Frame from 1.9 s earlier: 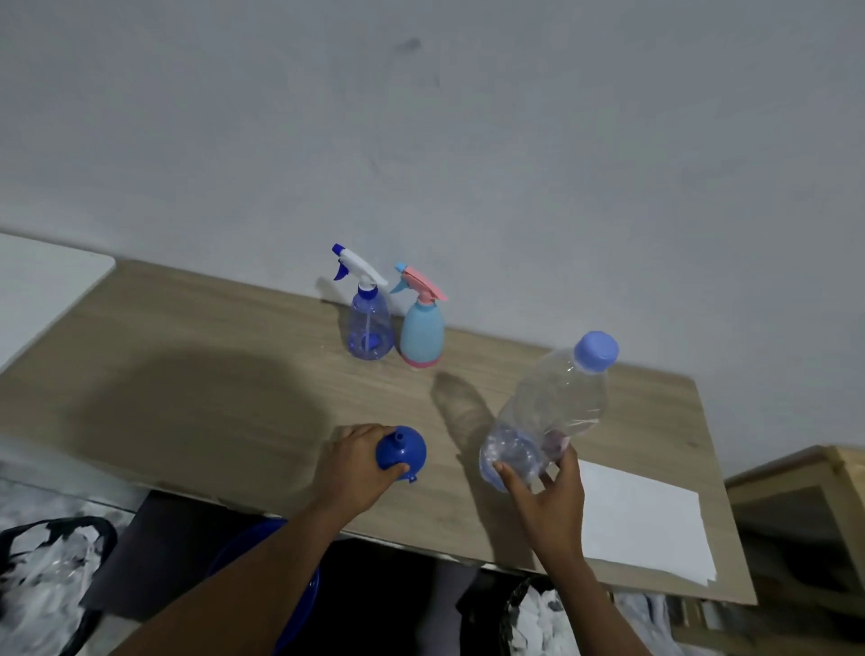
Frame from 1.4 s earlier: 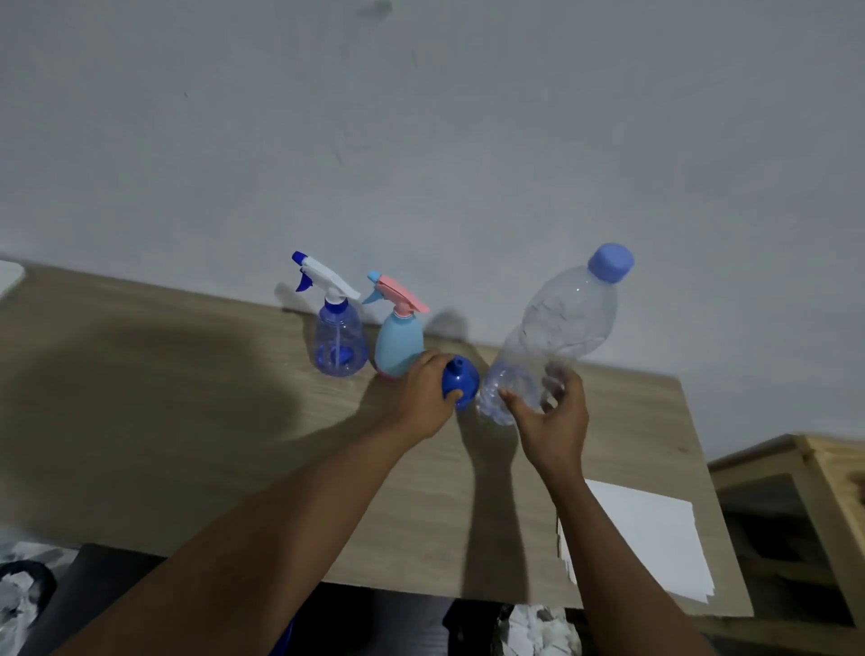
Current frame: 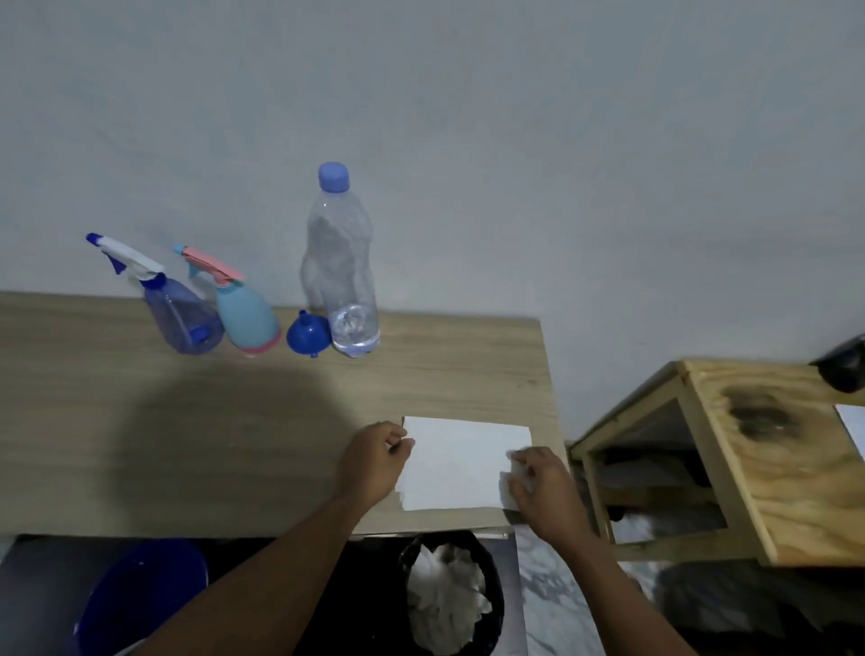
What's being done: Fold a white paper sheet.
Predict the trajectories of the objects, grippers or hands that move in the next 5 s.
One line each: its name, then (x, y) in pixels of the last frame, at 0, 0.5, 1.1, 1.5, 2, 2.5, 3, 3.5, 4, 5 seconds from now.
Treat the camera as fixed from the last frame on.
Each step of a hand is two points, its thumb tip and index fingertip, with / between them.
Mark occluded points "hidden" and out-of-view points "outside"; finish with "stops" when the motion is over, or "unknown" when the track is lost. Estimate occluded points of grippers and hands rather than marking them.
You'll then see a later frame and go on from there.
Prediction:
white paper sheet: (462, 463) (462, 463) (462, 463) (462, 463) (469, 460) (474, 455) (420, 439) (176, 450) (100, 409) (122, 408)
left hand: (410, 440)/(404, 436) (408, 443)/(401, 427) (411, 435)/(410, 440) (423, 454)/(421, 451) (436, 445)/(449, 448) (425, 433)/(410, 438) (362, 446)/(362, 418) (113, 483)/(106, 446) (43, 450)/(25, 419) (101, 418)/(82, 393)
right hand: (510, 475)/(507, 458) (510, 476)/(510, 461) (506, 475)/(511, 462) (507, 476)/(511, 461) (516, 463)/(523, 424) (531, 448)/(535, 455) (482, 433)/(469, 420) (238, 442)/(216, 409) (147, 386)/(142, 361) (128, 402)/(128, 369)

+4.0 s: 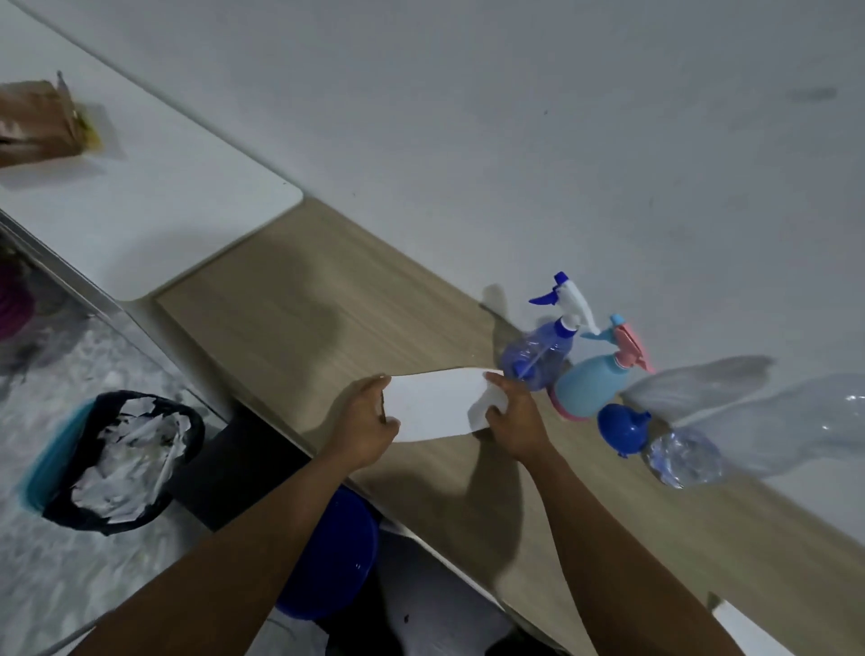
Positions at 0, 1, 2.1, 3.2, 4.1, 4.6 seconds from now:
white paper sheet: (439, 403) (441, 406) (576, 500) (587, 603) (487, 532) (497, 531)
left hand: (395, 419)/(385, 378) (439, 413)/(425, 375) (594, 536)/(573, 486) (598, 643)/(597, 583) (491, 550)/(487, 499) (488, 548)/(498, 493)
right hand: (490, 408)/(488, 378) (456, 406)/(461, 372) (612, 520)/(611, 476) (616, 644)/(632, 594) (512, 574)/(527, 529) (546, 562)/(549, 519)

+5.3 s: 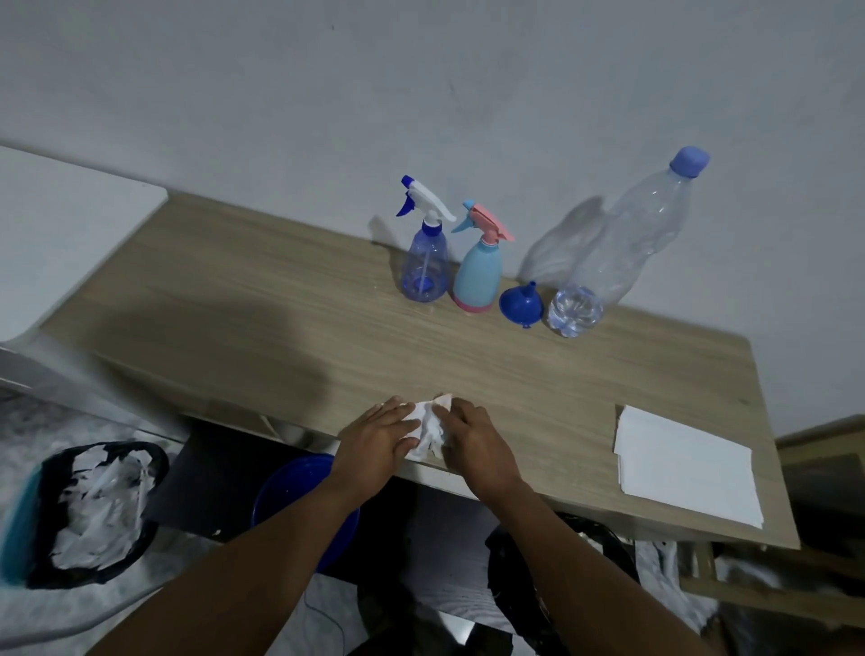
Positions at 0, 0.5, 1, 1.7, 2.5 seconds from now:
white paper sheet: (427, 427) (427, 437) (460, 440) (657, 592) (634, 587)
left hand: (410, 444)/(416, 425) (408, 443)/(414, 427) (441, 441)/(449, 431) (631, 587)/(647, 584) (626, 614)/(614, 574)
right hand: (450, 447)/(433, 409) (455, 445)/(443, 432) (495, 444)/(482, 434) (677, 602)/(676, 599) (674, 632)/(660, 605)

